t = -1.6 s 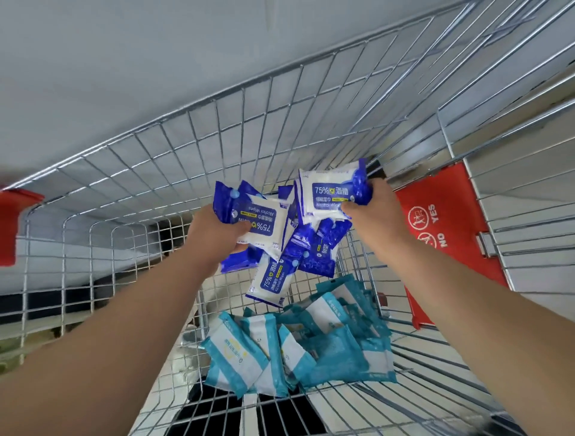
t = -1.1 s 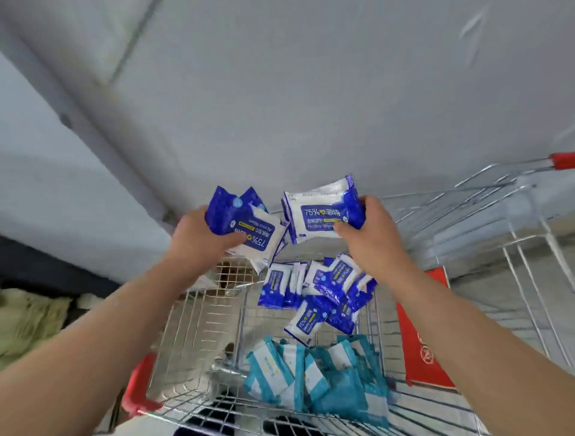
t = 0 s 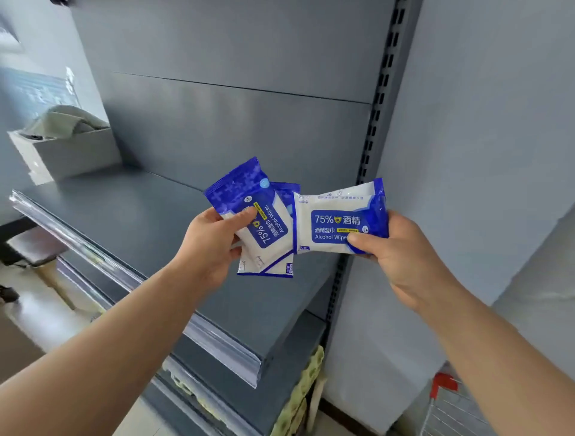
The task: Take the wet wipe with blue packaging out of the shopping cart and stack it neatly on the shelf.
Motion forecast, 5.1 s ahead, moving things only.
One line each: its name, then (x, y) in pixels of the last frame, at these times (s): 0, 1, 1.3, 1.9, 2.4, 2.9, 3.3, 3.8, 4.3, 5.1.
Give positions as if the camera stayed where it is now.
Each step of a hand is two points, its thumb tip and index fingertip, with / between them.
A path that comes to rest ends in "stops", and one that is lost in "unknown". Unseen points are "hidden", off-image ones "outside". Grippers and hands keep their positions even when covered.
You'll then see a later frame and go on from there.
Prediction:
blue and white wet wipe packs: (256, 220) (114, 163) (138, 166) (151, 163) (142, 157) (141, 157) (119, 143) stops
blue and white wet wipe pack: (341, 220) (189, 173) (191, 176) (192, 183) (184, 180) (178, 178) (165, 179) (175, 183) (176, 185) (167, 180)
blue and white wet wipe pack: hidden hidden hidden hidden hidden (161, 171) (148, 163) (132, 165) (136, 187) (151, 167)
left hand: (255, 211)/(251, 205) (134, 178)/(138, 172) (147, 173)/(159, 165) (158, 166)/(167, 154) (162, 171)/(158, 157) (160, 167)/(158, 158) (151, 170)/(155, 171) (133, 173)/(130, 170) (146, 197)/(145, 188) (155, 160)/(153, 161)
right hand: (347, 237)/(346, 216) (196, 183)/(194, 172) (196, 185)/(199, 176) (192, 190)/(201, 185) (186, 189)/(195, 180) (179, 184)/(190, 179) (170, 184)/(176, 176) (185, 183)/(189, 180) (186, 183)/(194, 180) (173, 183)/(179, 181)

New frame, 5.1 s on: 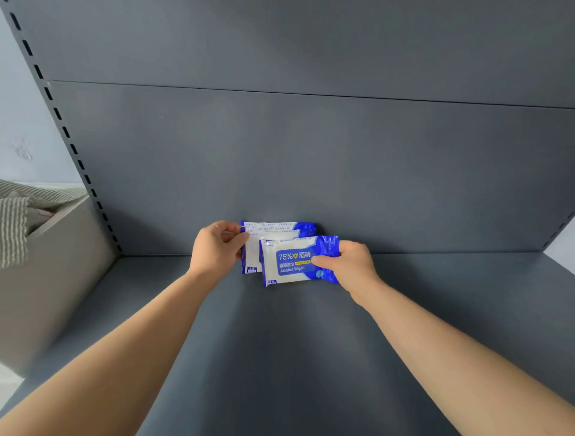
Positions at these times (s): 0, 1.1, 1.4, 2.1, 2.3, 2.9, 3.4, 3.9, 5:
blue and white wet wipe pack: (299, 261) (274, 261) (299, 292) stops
blue and white wet wipe pack: (261, 249) (274, 238) (278, 252) stops
left hand: (244, 235)/(242, 236) (259, 266)/(242, 250) (293, 270)/(282, 244) outside outside outside outside outside/(574, 366) outside/(573, 372)
right hand: (313, 260)/(317, 254) (295, 275)/(314, 252) (346, 276)/(352, 256) outside outside outside outside outside outside

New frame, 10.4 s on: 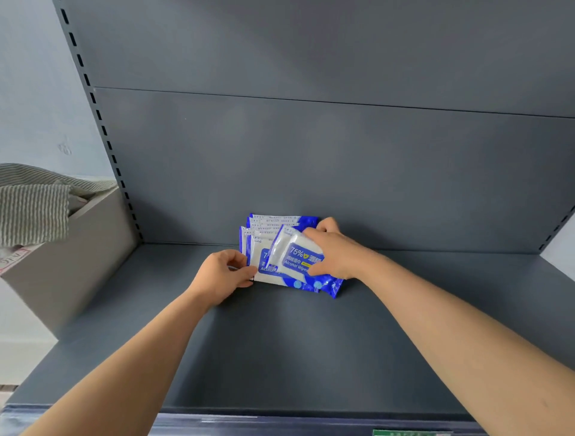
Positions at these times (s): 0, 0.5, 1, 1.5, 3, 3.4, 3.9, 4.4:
blue and white wet wipe packs: (254, 247) (280, 243) (281, 240) (296, 257) stops
blue and white wet wipe packs: (301, 259) (283, 268) (279, 266) (310, 285) stops
left hand: (254, 266)/(249, 268) (265, 266)/(257, 244) (272, 269)/(258, 246) (305, 265)/(298, 242) outside outside outside outside
right hand: (310, 273)/(307, 246) (291, 276)/(306, 246) (286, 280)/(300, 243) (350, 279)/(356, 249) outside outside outside outside

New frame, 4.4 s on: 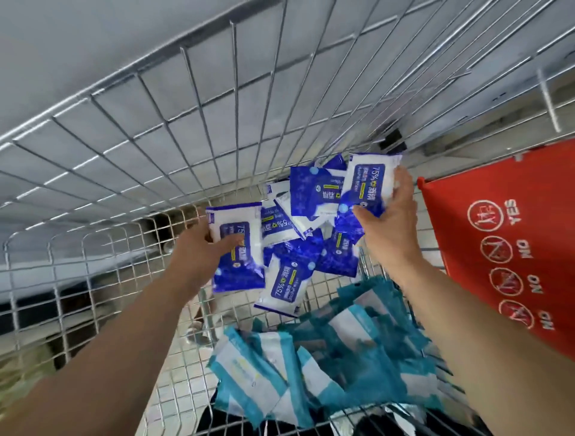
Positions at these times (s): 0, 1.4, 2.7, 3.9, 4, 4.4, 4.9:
blue and white wet wipe packs: (237, 246) (152, 302) hidden hidden hidden hidden hidden
blue and white wet wipe pack: (367, 193) (299, 196) hidden hidden hidden hidden hidden
left hand: (240, 235)/(236, 230) (175, 266)/(178, 250) unknown
right hand: (354, 206)/(390, 166) (316, 217)/(322, 225) unknown

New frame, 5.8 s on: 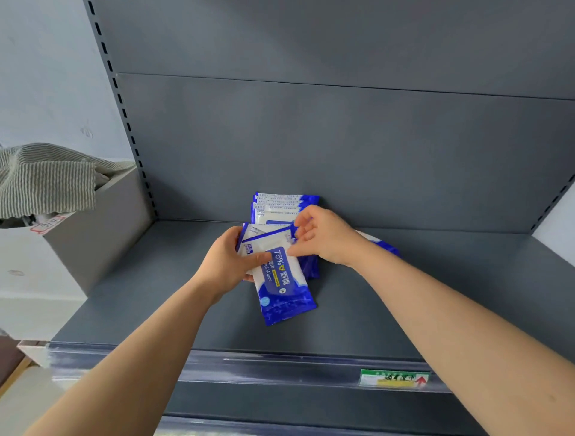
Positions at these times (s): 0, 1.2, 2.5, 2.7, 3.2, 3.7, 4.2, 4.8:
blue and white wet wipe packs: (278, 272) (283, 246) (282, 222) stops
blue and white wet wipe pack: (379, 245) (382, 225) (329, 234) (328, 243) (285, 272) (284, 253) (283, 263) (280, 255)
blue and white wet wipe pack: hidden (361, 252) (269, 247) (272, 234) (279, 241) (283, 233) (282, 237) (283, 232)
left hand: (270, 251)/(257, 239) (277, 250)/(244, 217) (260, 258)/(264, 230) (262, 239)/(264, 221) (277, 262)/(254, 222) (272, 262)/(259, 226) (265, 268)/(266, 229) (267, 257)/(266, 226)
right hand: (287, 256)/(295, 230) (375, 240)/(377, 224) (337, 247)/(333, 232) (335, 257)/(329, 238) (292, 272)/(316, 255) (290, 268)/(319, 196) (294, 280)/(295, 217) (284, 261)/(307, 220)

